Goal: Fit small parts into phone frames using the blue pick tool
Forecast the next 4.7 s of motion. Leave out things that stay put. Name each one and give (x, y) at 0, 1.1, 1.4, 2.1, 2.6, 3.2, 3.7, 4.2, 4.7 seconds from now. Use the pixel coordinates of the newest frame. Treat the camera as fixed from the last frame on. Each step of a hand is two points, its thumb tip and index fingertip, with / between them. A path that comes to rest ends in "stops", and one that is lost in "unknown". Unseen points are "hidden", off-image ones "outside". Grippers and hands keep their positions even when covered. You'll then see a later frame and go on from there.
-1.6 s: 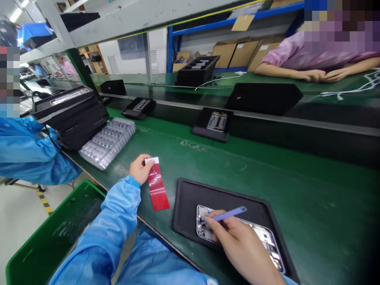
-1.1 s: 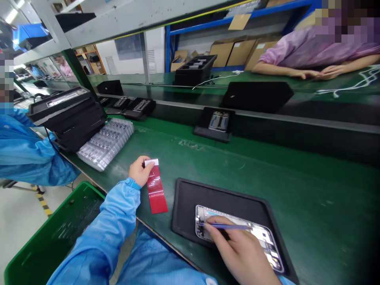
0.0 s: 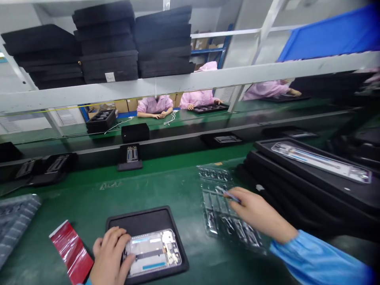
blue pick tool: (233, 197) (219, 195) (204, 204) (162, 230) (156, 246) (162, 242) (159, 243) (163, 230) (161, 230)
silver phone frame: (151, 253) (159, 256) (159, 258) (154, 258) (154, 258) (160, 252) (160, 249) (163, 250) (163, 253)
left hand: (128, 254)/(133, 238) (150, 248)/(153, 242) (158, 245)/(159, 232) (147, 247)/(145, 234) (145, 253)/(145, 232) (152, 251)/(148, 223) stops
right hand: (228, 200)/(222, 200) (220, 193)/(224, 202) unknown

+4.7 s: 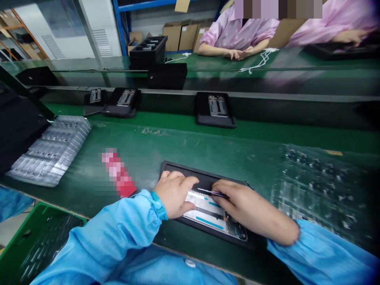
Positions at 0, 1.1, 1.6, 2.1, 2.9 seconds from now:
blue pick tool: (211, 192) (253, 202) (250, 206) (252, 206) (252, 209)
right hand: (215, 192)/(212, 195) (242, 205)/(229, 197) (232, 202)/(227, 202) stops

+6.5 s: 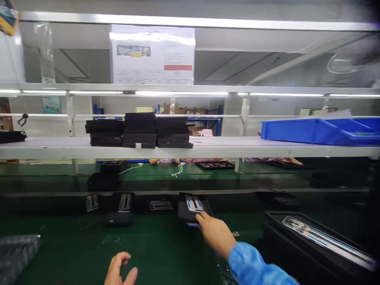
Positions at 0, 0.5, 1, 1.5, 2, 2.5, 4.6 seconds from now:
blue pick tool: (193, 225) (199, 254) outside outside outside hidden outside
black foam tray: (194, 208) (182, 261) outside outside outside stops
silver phone frame: (194, 203) (182, 253) outside outside outside outside outside

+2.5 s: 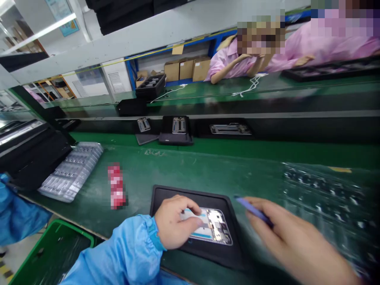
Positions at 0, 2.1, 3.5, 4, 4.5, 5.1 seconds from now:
blue pick tool: hidden (232, 248) (221, 253) (202, 220) (201, 220) (197, 224)
silver phone frame: (202, 225) (193, 219) stops
left hand: (199, 220)/(199, 213) (209, 239)/(208, 235) (191, 222)/(188, 204) (189, 228)/(187, 204) stops

